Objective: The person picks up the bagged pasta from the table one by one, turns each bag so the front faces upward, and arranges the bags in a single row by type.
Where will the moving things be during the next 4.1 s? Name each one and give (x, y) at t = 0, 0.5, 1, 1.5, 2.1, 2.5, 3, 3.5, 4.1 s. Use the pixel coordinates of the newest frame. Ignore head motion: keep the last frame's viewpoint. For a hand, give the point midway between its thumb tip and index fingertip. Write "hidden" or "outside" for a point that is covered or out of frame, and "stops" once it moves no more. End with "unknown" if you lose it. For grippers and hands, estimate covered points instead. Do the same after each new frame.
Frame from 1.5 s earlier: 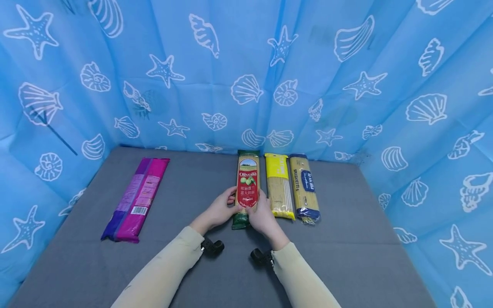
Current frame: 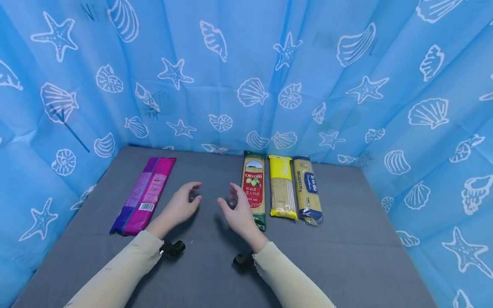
pink and purple pasta bag: (145, 194) (145, 194) (149, 193) (159, 199) (174, 202) (178, 205) (180, 210) (178, 214) (185, 203)
left hand: (206, 189) (172, 180) (160, 182) (165, 186) (174, 190) (177, 186) (173, 173) (170, 176) (169, 163)
right hand: (229, 191) (207, 192) (202, 196) (192, 207) (188, 215) (192, 219) (194, 223) (194, 226) (201, 215)

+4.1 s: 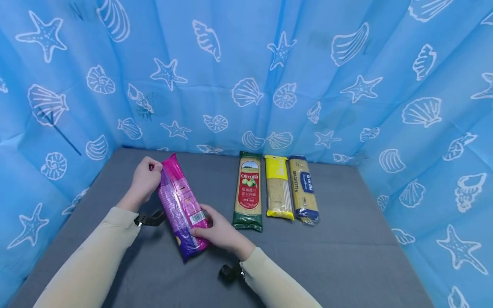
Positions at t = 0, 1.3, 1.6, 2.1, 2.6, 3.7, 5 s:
pink and purple pasta bag: (180, 206) (204, 191) (204, 183) (195, 169) (193, 175) (201, 184) (212, 182)
left hand: (164, 165) (193, 157) (192, 154) (185, 151) (182, 157) (185, 149) (208, 182)
right hand: (197, 217) (218, 204) (222, 198) (224, 192) (221, 196) (229, 200) (225, 192)

